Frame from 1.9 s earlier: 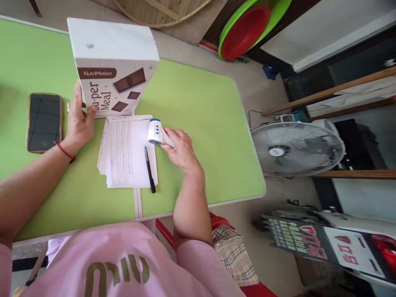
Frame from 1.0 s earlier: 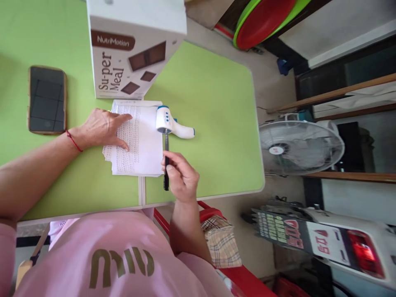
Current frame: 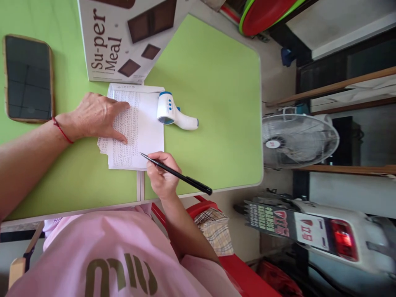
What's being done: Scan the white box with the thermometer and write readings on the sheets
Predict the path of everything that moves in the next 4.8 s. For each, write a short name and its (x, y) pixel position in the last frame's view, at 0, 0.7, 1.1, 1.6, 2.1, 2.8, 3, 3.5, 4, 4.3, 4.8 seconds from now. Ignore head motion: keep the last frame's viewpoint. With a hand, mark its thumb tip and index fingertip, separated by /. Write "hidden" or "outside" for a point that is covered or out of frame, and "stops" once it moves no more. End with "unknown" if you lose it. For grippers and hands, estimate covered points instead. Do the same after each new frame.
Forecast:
right hand: (149, 163)/(147, 160) (142, 163)/(143, 163) (141, 163)/(141, 163) (142, 163)/(142, 164) stops

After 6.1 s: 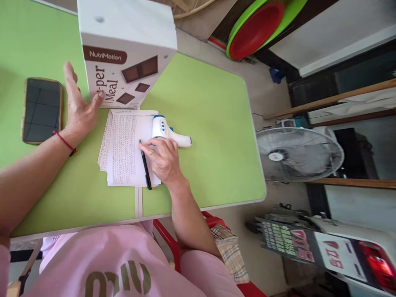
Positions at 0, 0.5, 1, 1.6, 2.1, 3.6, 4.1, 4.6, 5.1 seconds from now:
white NutriMotion box: (124, 59) (122, 61) (131, 68) (145, 78) (147, 78) hidden hidden hidden (123, 61)
white and blue infrared thermometer: (168, 133) (163, 131) (161, 146) (152, 144) (152, 143) (166, 128) (161, 134) stops
black pen: (145, 165) (146, 165) (146, 165) (146, 165) (146, 165) (146, 165) (146, 165) (146, 165) (152, 128)
left hand: (105, 101)/(72, 60) (112, 112)/(87, 68) unknown
right hand: (155, 150)/(140, 144) (169, 145)/(169, 127) (149, 168)/(146, 154) (144, 157)/(139, 154) (143, 156)/(138, 153) (155, 147)/(162, 131) (165, 144)/(167, 135) (156, 149)/(159, 145) (138, 124)/(144, 101)

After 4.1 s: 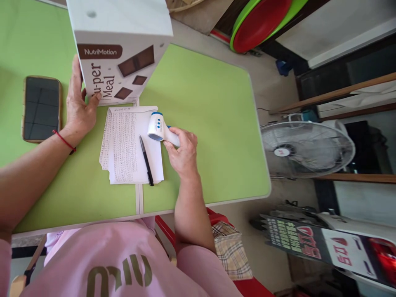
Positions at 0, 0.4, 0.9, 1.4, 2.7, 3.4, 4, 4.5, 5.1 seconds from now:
black pen: (147, 162) (147, 162) (150, 123) (145, 102) (143, 107) stops
right hand: (166, 140)/(168, 131) (156, 145)/(159, 142) (135, 119)/(142, 96) (121, 104)/(116, 107) (120, 106)/(120, 112) (118, 107)/(119, 112) (120, 104)/(121, 110) stops

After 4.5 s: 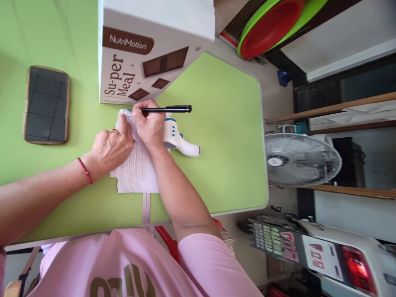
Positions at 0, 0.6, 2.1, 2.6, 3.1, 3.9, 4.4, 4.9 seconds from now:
black pen: (160, 110) (160, 109) (264, 200) (212, 195) (197, 193) (193, 189) (197, 192) (196, 198)
left hand: (124, 138)/(124, 125) (124, 139)/(125, 124) (131, 139)/(125, 142) (142, 163)/(135, 136) (140, 160)/(134, 137) (138, 151)/(130, 123) (139, 151)/(133, 122) (143, 167)/(140, 121)
right hand: (135, 104)/(134, 111) (134, 105)/(134, 111) (189, 150)/(188, 149) (165, 170)/(165, 167) (157, 176)/(159, 175) (155, 176)/(155, 176) (158, 176)/(159, 175) (158, 179)/(160, 181)

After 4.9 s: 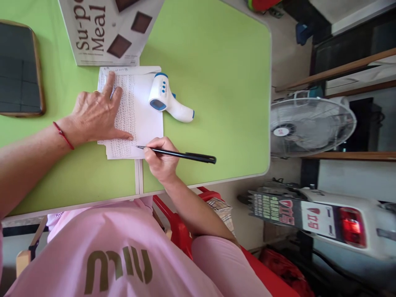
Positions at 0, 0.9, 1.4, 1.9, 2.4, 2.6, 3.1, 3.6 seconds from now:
white NutriMotion box: (108, 23) outside outside (138, 27) (129, 29) (130, 28) (132, 29) (135, 28)
white and blue infrared thermometer: (168, 99) (168, 99) (159, 99) (183, 104) (159, 108) (158, 109) (157, 110) (155, 110)
black pen: (177, 154) (127, 133) (121, 135) stops
left hand: (131, 140)/(124, 89) (69, 11)/outside (99, 31)/outside (117, 70)/(95, 48) (116, 74)/(96, 61) (117, 79)/(96, 60) (117, 82)/(97, 56) (121, 88)/(95, 55)
right hand: (146, 148)/(149, 151) (150, 128)/(142, 137) (162, 116)/(163, 94) (157, 128)/(157, 123) (142, 127)/(142, 128) (140, 129)/(140, 129) stops

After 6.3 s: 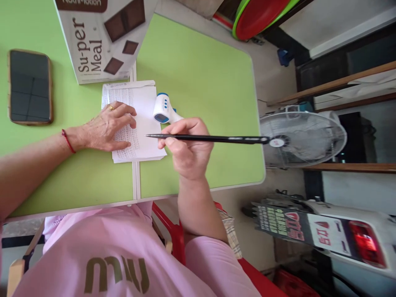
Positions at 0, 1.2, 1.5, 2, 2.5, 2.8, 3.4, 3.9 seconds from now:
black pen: (208, 138) (169, 161) (169, 161) (170, 161) (171, 161) (171, 161) (174, 161) (174, 161)
left hand: (129, 143)/(131, 129) (127, 153)/(133, 131) (128, 154)/(132, 131) (127, 152)/(131, 131) stops
right hand: (169, 135)/(171, 135) (142, 153)/(147, 157) (141, 154)/(148, 158) (142, 153)/(149, 157) (143, 153)/(149, 157) (143, 152)/(149, 156) (146, 152)/(152, 157) (146, 153)/(153, 157)

